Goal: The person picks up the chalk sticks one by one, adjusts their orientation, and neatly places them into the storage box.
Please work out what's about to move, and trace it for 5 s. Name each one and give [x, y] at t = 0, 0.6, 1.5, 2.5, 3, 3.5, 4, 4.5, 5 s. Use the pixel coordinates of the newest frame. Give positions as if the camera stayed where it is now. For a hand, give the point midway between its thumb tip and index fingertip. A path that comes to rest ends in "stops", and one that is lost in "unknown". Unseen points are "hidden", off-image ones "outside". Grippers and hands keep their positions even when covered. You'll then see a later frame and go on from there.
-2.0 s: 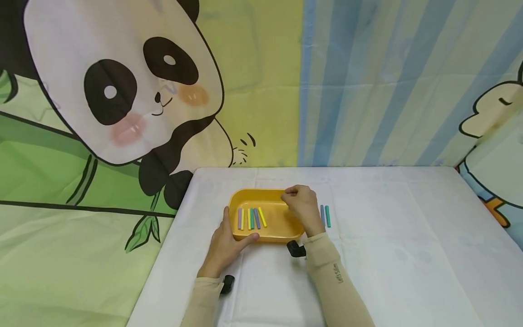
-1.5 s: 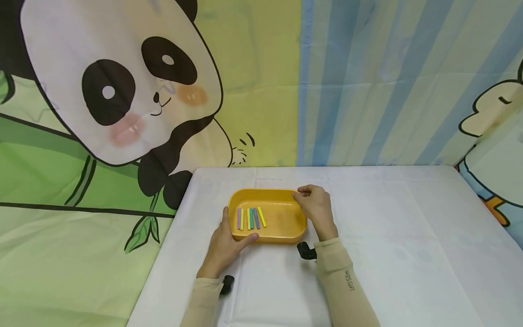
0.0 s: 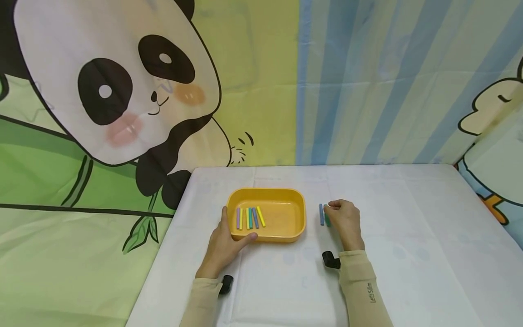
green chalk stick: [327, 216] [326, 215] [327, 213] [316, 198] [298, 197] [286, 201] [278, 204] [270, 212] [268, 215]
right hand: [326, 207] [326, 212] [327, 213] [316, 195] [297, 193] [284, 196] [276, 201] [268, 209] [265, 214]

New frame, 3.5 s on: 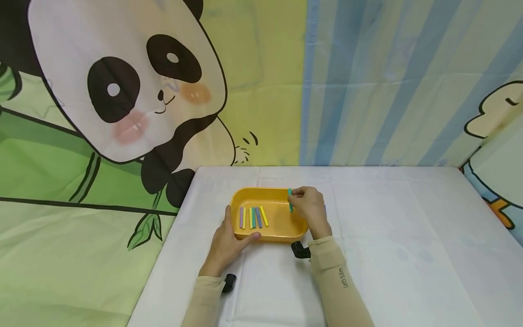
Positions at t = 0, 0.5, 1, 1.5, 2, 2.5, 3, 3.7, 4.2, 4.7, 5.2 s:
green chalk stick: [290, 201] [283, 204] [274, 212] [271, 215] stops
right hand: [288, 196] [280, 201] [271, 209] [268, 214] [266, 215] [267, 215] [269, 213] [279, 202] [286, 198] [297, 196] [309, 196]

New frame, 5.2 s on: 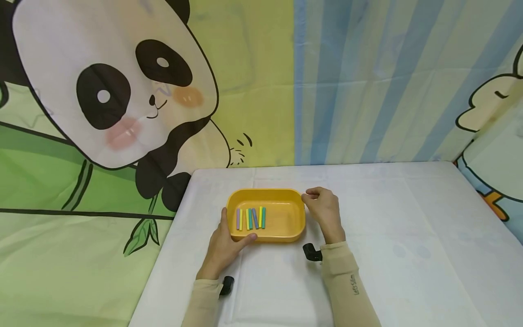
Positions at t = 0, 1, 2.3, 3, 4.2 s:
blue chalk stick: hidden [320, 214] [321, 211] [317, 201] [294, 201]
right hand: [304, 195] [320, 209] [321, 209] [317, 199] [292, 198]

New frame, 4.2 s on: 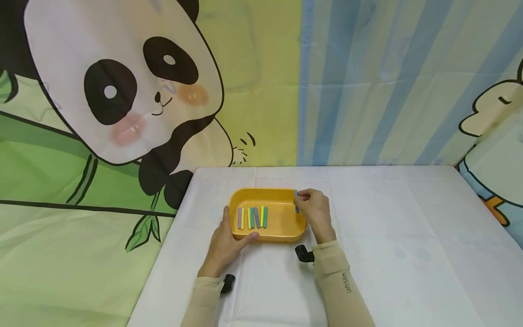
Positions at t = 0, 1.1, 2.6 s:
blue chalk stick: [297, 201] [279, 208] hidden
right hand: [295, 198] [276, 205] [263, 207]

